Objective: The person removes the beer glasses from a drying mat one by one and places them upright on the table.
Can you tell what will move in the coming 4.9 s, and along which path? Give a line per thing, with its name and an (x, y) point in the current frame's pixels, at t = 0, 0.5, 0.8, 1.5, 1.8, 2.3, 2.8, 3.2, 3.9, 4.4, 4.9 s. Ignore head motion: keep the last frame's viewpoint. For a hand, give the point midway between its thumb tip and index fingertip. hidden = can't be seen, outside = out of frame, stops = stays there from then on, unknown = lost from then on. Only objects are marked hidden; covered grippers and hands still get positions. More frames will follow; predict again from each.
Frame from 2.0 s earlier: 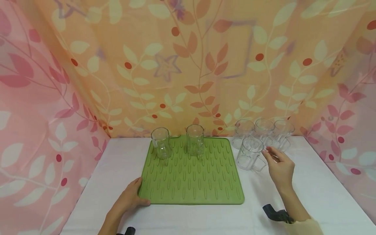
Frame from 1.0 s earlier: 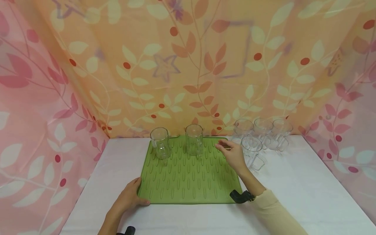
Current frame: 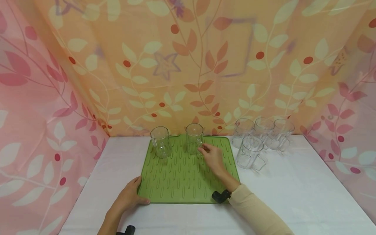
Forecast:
clear glass beer mug: (194, 139) (195, 139) (196, 139) (198, 140) (197, 141) (200, 144) (202, 148) (204, 151) stops
right hand: (198, 147) (198, 145) (202, 143) (206, 143) (207, 144) (211, 146) (215, 151) (219, 155) (223, 157) stops

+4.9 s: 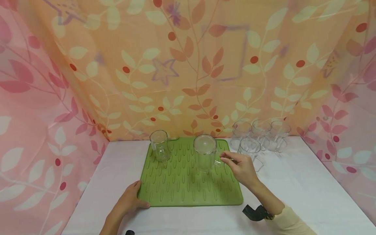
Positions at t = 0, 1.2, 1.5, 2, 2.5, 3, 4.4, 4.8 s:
clear glass beer mug: (205, 153) (198, 152) (199, 154) (198, 156) (196, 157) (196, 160) stops
left hand: (143, 194) (143, 189) (150, 178) (163, 160) (174, 155) (186, 158) (188, 159) (190, 161)
right hand: (221, 158) (217, 161) (216, 162) (215, 164) (213, 167) (212, 170) (209, 176) (209, 175)

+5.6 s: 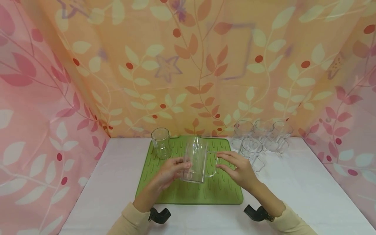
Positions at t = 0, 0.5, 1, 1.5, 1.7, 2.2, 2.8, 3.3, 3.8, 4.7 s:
clear glass beer mug: (195, 160) (195, 163) (197, 166) (199, 168) (199, 168) (199, 169) (200, 167) (202, 165) (209, 158) (228, 141)
left hand: (190, 163) (190, 165) (191, 169) (192, 171) (192, 172) (193, 172) (194, 171) (195, 169) (194, 169) (176, 170)
right hand: (216, 163) (218, 159) (218, 158) (218, 161) (217, 163) (218, 164) (219, 163) (222, 161) (230, 155) (249, 143)

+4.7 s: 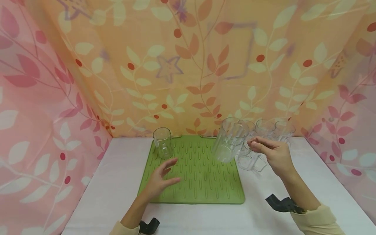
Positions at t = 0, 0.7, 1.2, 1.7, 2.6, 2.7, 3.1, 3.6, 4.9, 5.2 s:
clear glass beer mug: (230, 140) (248, 133) (264, 131) (276, 132) (289, 138) (289, 139) (285, 146) (279, 153) (271, 157) (272, 156)
left hand: (178, 170) (162, 171) (153, 173) (150, 178) (147, 184) (147, 184) (148, 185) (147, 189) stops
right hand: (251, 143) (270, 137) (287, 136) (301, 137) (312, 145) (312, 146) (306, 153) (299, 160) (288, 166) (292, 165)

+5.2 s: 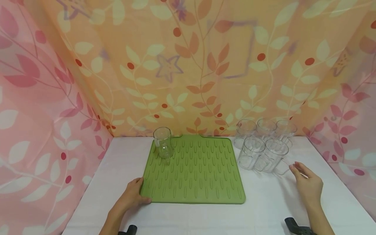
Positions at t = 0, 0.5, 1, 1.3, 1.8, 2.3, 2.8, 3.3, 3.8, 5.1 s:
right hand: (294, 165) (286, 156) (254, 147) (234, 143) (206, 143) (182, 146) (168, 152) (163, 154) (166, 153) (180, 147)

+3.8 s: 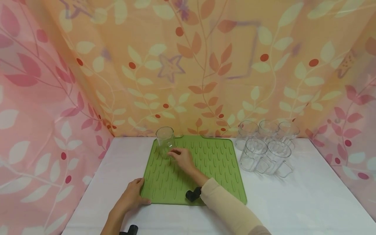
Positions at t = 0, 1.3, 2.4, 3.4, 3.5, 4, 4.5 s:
clear glass beer mug: (166, 142) (172, 145) (186, 141) (201, 145) (203, 146) (202, 149) (202, 149)
right hand: (167, 153) (181, 148) (198, 144) (216, 151) (217, 152) stops

